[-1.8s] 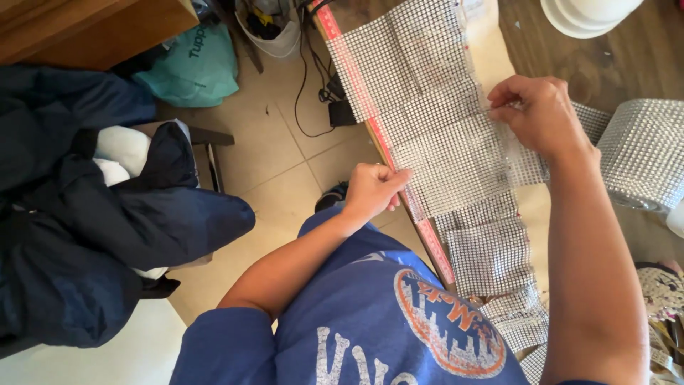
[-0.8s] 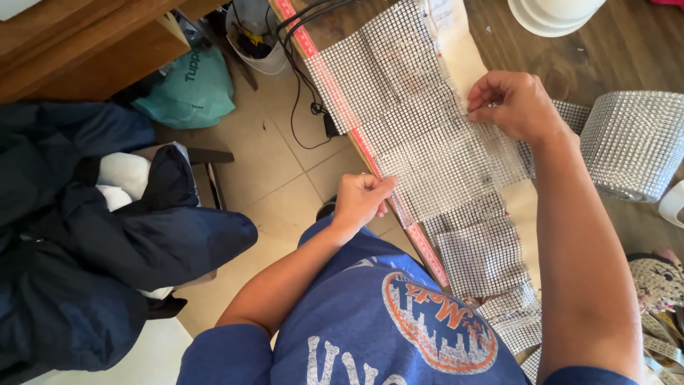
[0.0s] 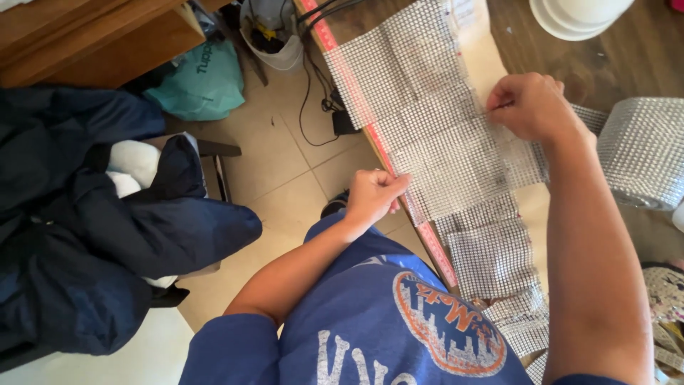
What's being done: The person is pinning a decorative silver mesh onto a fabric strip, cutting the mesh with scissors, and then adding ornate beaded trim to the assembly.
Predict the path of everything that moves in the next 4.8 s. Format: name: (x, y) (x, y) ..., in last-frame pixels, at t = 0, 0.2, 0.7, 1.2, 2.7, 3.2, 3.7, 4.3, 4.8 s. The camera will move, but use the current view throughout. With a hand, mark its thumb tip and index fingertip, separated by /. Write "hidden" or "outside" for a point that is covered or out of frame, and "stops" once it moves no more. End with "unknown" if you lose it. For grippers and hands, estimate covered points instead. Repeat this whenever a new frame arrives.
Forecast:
roll of silver rhinestone mesh: (641, 151) (638, 152) (629, 152) (671, 153) (680, 153) (679, 159) (675, 134) (631, 131) (645, 134)
metal scissors: hidden hidden hidden hidden hidden hidden hidden outside (543, 295)
left hand: (411, 177)/(393, 204) (411, 178)/(394, 203) (411, 177)/(390, 202) (419, 180)/(395, 204) (550, 147)/(545, 150) (542, 131)/(543, 128) (533, 113)/(532, 108) (517, 77)/(518, 68) (513, 88)/(510, 79)
right hand: (498, 116)/(491, 115) (497, 118)/(493, 110) (497, 117)/(495, 110) (515, 119)/(528, 111) outside unknown

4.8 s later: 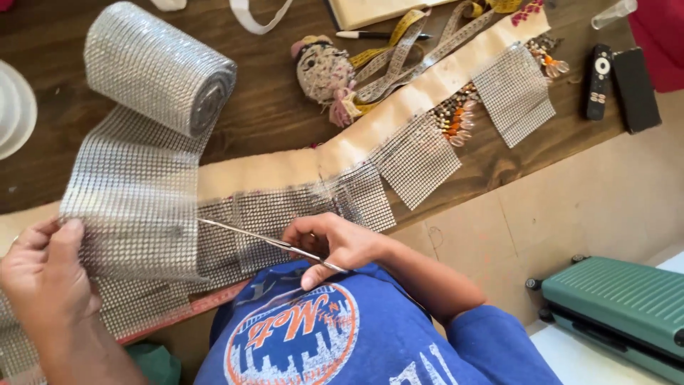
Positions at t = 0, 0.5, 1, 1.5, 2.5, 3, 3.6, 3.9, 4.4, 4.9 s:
roll of silver rhinestone mesh: (158, 71) (165, 97) (131, 89) (143, 90) (144, 84) (144, 83) (146, 82) (148, 80) (146, 79) (155, 78)
metal scissors: (283, 246) (291, 257) (282, 240) (279, 241) (252, 239) (246, 231) (242, 232) (240, 236) (248, 231) (228, 18)
left hand: (72, 222)/(65, 219) (76, 210)/(73, 201) (93, 227)/(105, 218) (97, 238)/(103, 234) (97, 244)/(102, 243) (97, 249)/(95, 242) (95, 241)/(89, 232) (99, 244)/(92, 234) (99, 242)/(100, 238) outside
right hand: (304, 285)/(288, 254) (314, 297)/(305, 278) (304, 267)/(290, 251) (304, 257)/(303, 257) (275, 261)/(277, 258) (267, 254)/(269, 247) (267, 261)/(266, 249) (266, 268)/(266, 257) (275, 258)/(282, 249) (274, 57)/(263, 48)

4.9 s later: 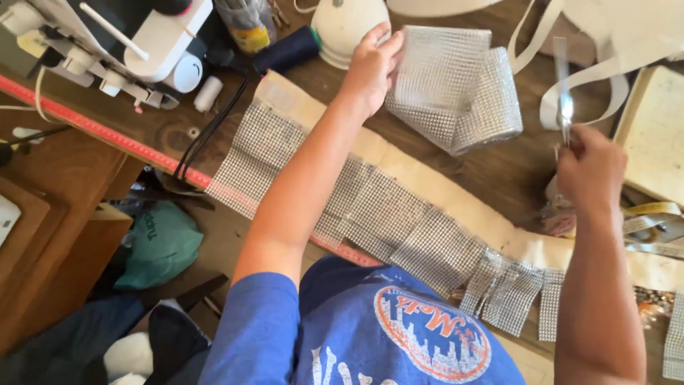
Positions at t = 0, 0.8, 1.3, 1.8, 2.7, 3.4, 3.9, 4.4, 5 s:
roll of silver rhinestone mesh: (483, 102) (478, 130) stops
metal scissors: (564, 107) (526, 100) (540, 99) (540, 99) hidden hidden hidden hidden hidden
beige fabric belt with beaded trim and mesh panels: (484, 250) (471, 254) (470, 247) (480, 247) (488, 250) (472, 246) stops
left hand: (402, 35)/(391, 25) (279, 113)/(250, 96) (256, 107)/(244, 106) (333, 133)/(317, 148) (410, 189)/(400, 189) (432, 240)/(417, 221) (414, 252)/(406, 236) (437, 221)/(450, 172) (439, 208)/(430, 195)
right hand: (564, 151)/(560, 140) (525, 112)/(523, 95) (612, 219)/(626, 211) outside outside (560, 299)/(581, 260) (557, 295)/(571, 276) (561, 287)/(562, 266) (564, 290)/(566, 273)

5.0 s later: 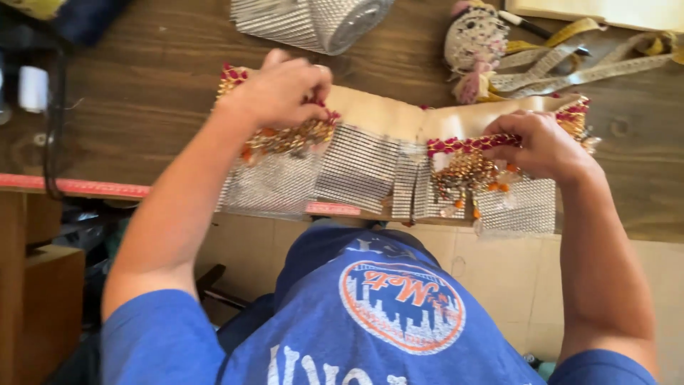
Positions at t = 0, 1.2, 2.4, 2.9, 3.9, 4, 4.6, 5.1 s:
beige fabric belt with beaded trim and mesh panels: (401, 144) (399, 164) (413, 151) (432, 148) (439, 150) (438, 150) (428, 154) (421, 149)
left hand: (330, 120)/(316, 110) (326, 172)/(319, 152) (439, 130)/(436, 107) (443, 112)/(445, 73) (436, 118)/(444, 93) (439, 120)/(442, 105) (443, 132)/(436, 93) (414, 126)/(406, 89)
right hand: (488, 156)/(488, 138) (518, 171)/(498, 160) (473, 121)/(486, 93) (448, 225)/(454, 223) (396, 248)/(395, 236) (408, 259)/(413, 240) (497, 217)/(510, 208) (510, 201)/(518, 190)

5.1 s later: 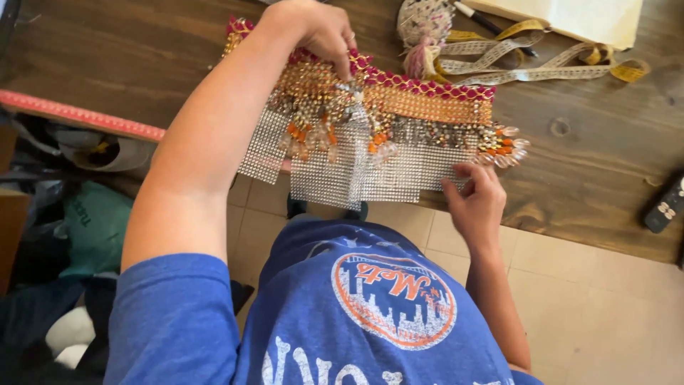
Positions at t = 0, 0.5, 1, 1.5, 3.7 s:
beige fabric belt with beaded trim and mesh panels: (363, 115) (364, 120) (367, 118) (362, 109) (339, 112)
left hand: (352, 83)/(353, 53) (356, 85)/(361, 48) (355, 85)/(365, 56) (347, 82)/(362, 66) outside
right hand: (446, 182)/(454, 172) (409, 206)/(419, 195) (426, 197)/(433, 194) (376, 102)/(372, 56) (478, 104)/(473, 93)

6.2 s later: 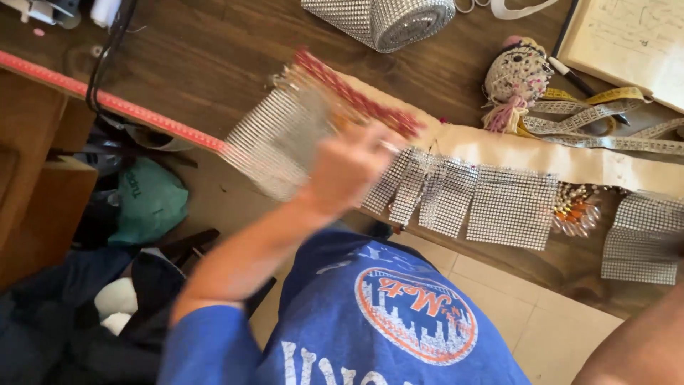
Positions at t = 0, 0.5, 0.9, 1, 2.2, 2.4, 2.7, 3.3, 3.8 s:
beige fabric belt with beaded trim and mesh panels: (454, 171) (461, 174) (456, 171) (454, 173) (386, 159) (386, 159) (389, 159) (404, 160) (408, 151)
left hand: (376, 139)/(384, 136) (417, 186)/(421, 167) (393, 190)/(416, 142) (391, 191)/(416, 144) (326, 187)/(332, 176) (299, 189)/(301, 182) (288, 196)/(293, 201) (315, 192)/(326, 204) (361, 196)/(371, 203)

